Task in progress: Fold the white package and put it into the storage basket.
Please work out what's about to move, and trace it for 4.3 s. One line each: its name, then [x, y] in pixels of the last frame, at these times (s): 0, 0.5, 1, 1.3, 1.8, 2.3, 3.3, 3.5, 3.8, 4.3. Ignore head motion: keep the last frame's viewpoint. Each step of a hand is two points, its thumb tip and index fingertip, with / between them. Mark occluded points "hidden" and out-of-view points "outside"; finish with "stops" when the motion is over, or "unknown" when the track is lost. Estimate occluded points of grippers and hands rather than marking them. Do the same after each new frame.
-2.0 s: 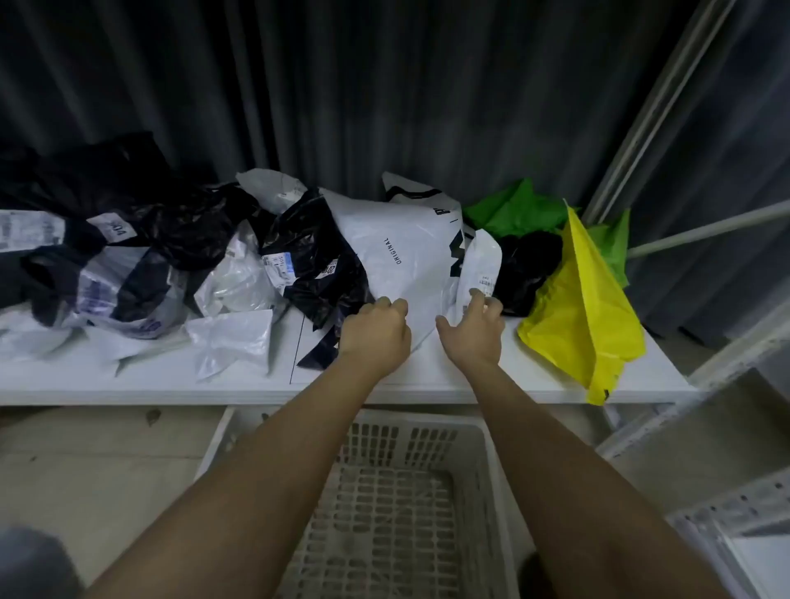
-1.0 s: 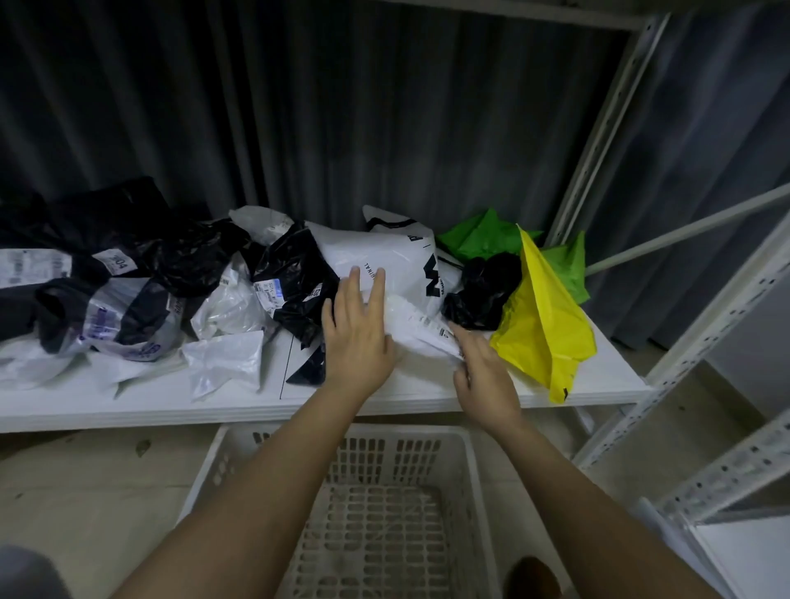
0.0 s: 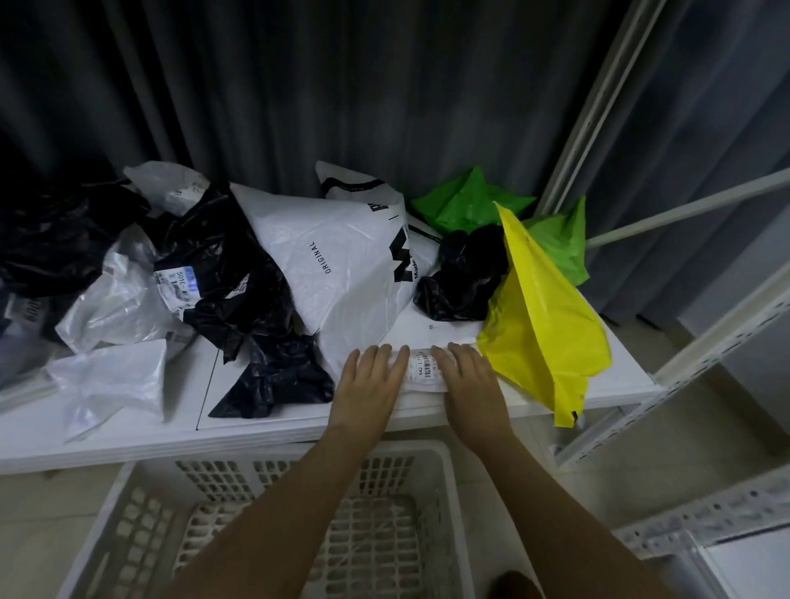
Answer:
white mailer with printed label: [420, 369] [417, 374] [404, 380] [406, 373] [406, 374] [405, 370] [416, 395] [403, 444] [291, 562] outside
left hand: [374, 414]/[391, 356] [373, 416]/[397, 352] [393, 405]/[401, 355] [404, 380]/[395, 372] [401, 374]/[390, 363] [405, 377]/[390, 367] [372, 469]/[379, 416] [365, 438]/[376, 416] [217, 590]/[262, 528] [211, 581]/[194, 514]
right hand: [455, 401]/[438, 356] [451, 406]/[440, 357] [411, 362]/[407, 344] [415, 364]/[411, 341] [416, 370]/[415, 351] [413, 367]/[413, 350] [431, 392]/[430, 369] [433, 434]/[421, 407] [383, 485]/[367, 481] [277, 529]/[269, 498]

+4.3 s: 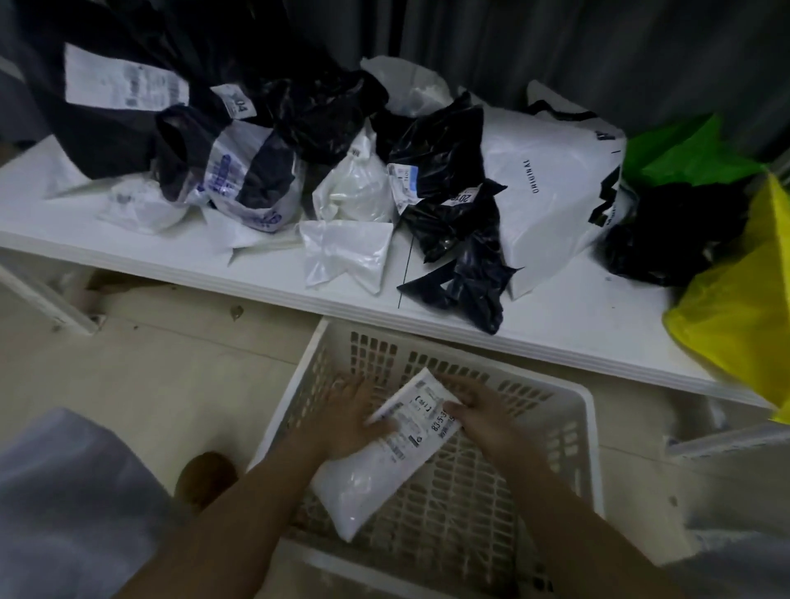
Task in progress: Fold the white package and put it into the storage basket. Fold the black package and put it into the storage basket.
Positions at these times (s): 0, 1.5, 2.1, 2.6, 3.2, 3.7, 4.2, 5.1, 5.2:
white mailer with printed label: [385, 455] [380, 475] stops
dark navy plastic mailer: [467, 282] [467, 281] [489, 271] [514, 255] [547, 240] [584, 237] [577, 206] [603, 224] [610, 225]
left hand: [404, 423]/[378, 374] [469, 280]/[437, 262] [492, 228]/[485, 243] [501, 213]/[529, 228] [527, 180]/[517, 157] [534, 164]/[538, 179] [499, 135]/[517, 152] [619, 128]/[587, 74] [622, 77]/[612, 84]
right hand: [443, 407]/[439, 382] [517, 287]/[514, 264] [551, 264]/[538, 239] [589, 261]/[582, 266] [708, 212]/[695, 233] [775, 205]/[756, 226] [747, 207]/[705, 198] outside outside

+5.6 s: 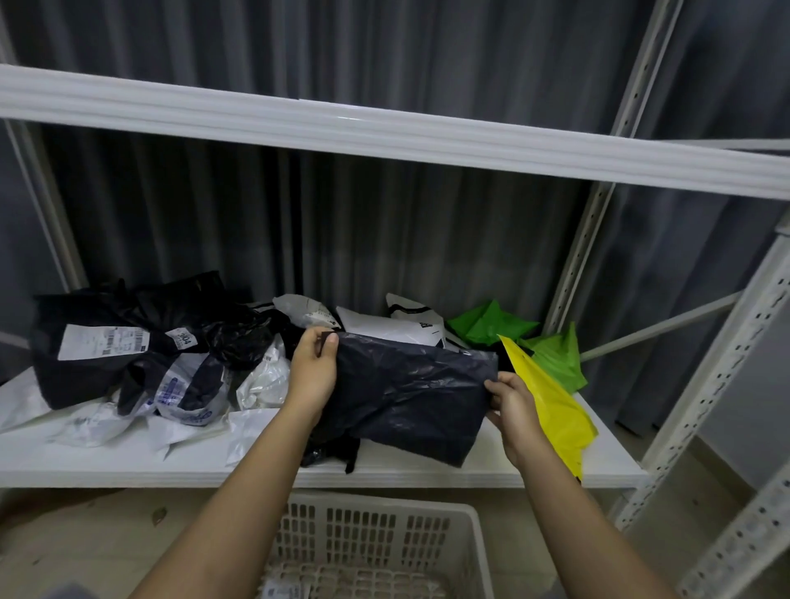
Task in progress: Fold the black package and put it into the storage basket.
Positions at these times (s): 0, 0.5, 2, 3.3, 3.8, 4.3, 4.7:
dark navy plastic mailer: [405, 396] [425, 401] [447, 424] [446, 425] [435, 413] stops
left hand: [331, 333]/[337, 337] [363, 396]/[358, 397] [445, 442]/[437, 419] [441, 436]/[427, 412] [430, 423]/[409, 400] stops
right hand: [485, 382]/[483, 380] [490, 379]/[493, 375] [458, 457]/[465, 444] [441, 439]/[443, 416] [425, 427]/[424, 405] [427, 440]/[432, 412] [427, 441]/[432, 414]

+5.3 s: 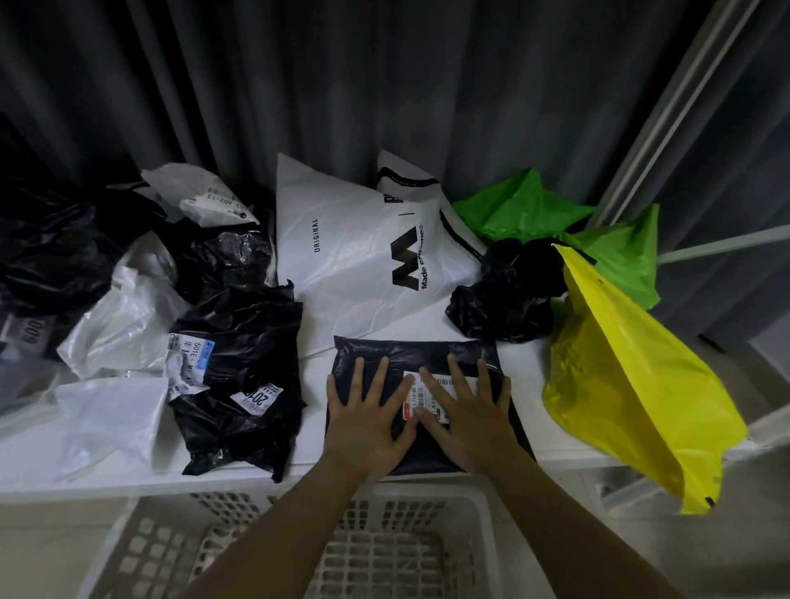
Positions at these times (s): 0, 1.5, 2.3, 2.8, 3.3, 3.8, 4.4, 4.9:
dark navy plastic mailer: [420, 405] [419, 401] [426, 418] [486, 440] stops
black mailer with 2018 sticker: [236, 379] [236, 379] [236, 379] [235, 382] [250, 362] [373, 423] [369, 384] [365, 389]
left hand: [417, 412]/[407, 377] [406, 389]/[395, 341] [331, 401]/[348, 374] [162, 425]/[188, 392] [149, 360]/[113, 319] [277, 359]/[277, 388] [304, 356]/[290, 351] [361, 396]/[362, 352]
right hand: [419, 412]/[424, 363] [408, 404]/[412, 350] [343, 404]/[340, 382] [280, 389]/[276, 374] [326, 329]/[321, 298] [437, 322]/[435, 302] [358, 409]/[373, 354] [364, 410]/[384, 354]

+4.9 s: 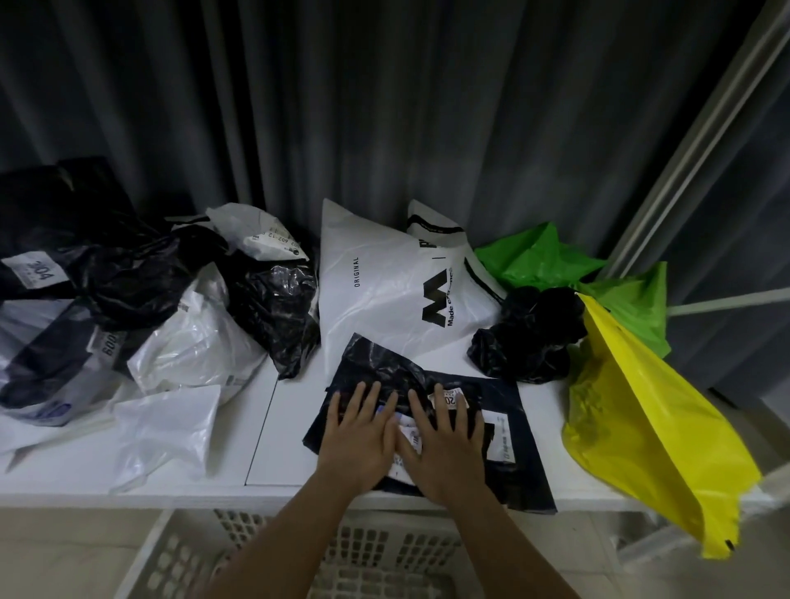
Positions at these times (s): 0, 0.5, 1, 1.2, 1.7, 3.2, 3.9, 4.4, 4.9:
black mailer with 2018 sticker: [397, 417] [413, 422] [423, 410] [443, 425] [432, 422] [433, 429] [436, 431] [447, 448] [447, 458]
left hand: [399, 422]/[394, 383] [372, 406]/[350, 379] [337, 383]/[328, 391] [358, 399]/[350, 408] [385, 371]/[357, 350] [419, 430]/[412, 405] [425, 430]/[418, 393] [356, 415]/[349, 417] [364, 438]/[353, 418]
right hand: [402, 436]/[414, 385] [437, 409]/[468, 371] [501, 415]/[513, 389] [530, 426]/[536, 394] [475, 403]/[472, 386] [431, 432]/[439, 386] [425, 430]/[435, 394] [526, 448]/[529, 421] [509, 464]/[533, 453]

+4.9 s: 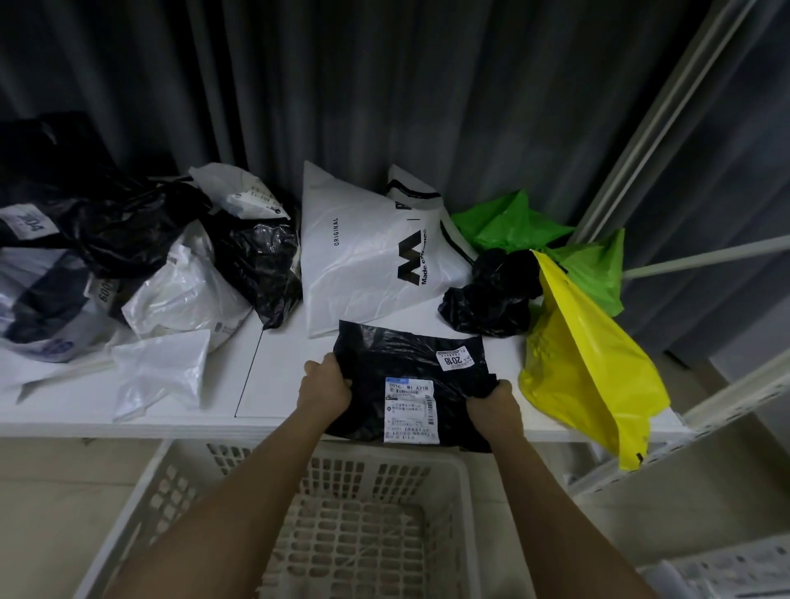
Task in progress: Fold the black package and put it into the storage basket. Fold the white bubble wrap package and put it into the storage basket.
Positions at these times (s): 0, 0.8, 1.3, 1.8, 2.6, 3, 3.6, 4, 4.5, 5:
black mailer with 2018 sticker: [410, 387] outside [191, 596] [217, 580] outside stops
white bubble wrap package: [160, 371] [160, 371] [160, 371] [160, 371] [160, 371] [174, 366] [306, 377] [356, 381] [340, 384] [338, 383]
left hand: [342, 380]/[333, 364] [208, 538]/[196, 476] [202, 541]/[207, 521] [210, 557]/[200, 533] [218, 450]/[218, 455] [132, 382]/[139, 364] [248, 368]/[240, 348] [335, 365]/[332, 341] [334, 384]/[331, 378] [334, 394]/[336, 356]
right hand: [469, 401]/[491, 393] [284, 490]/[265, 480] [269, 580]/[320, 528] [268, 577]/[273, 555] [242, 471]/[247, 473] [165, 360]/[222, 352] [332, 378]/[332, 385] [374, 367]/[383, 348] [340, 383]/[345, 351] [339, 389]/[343, 355]

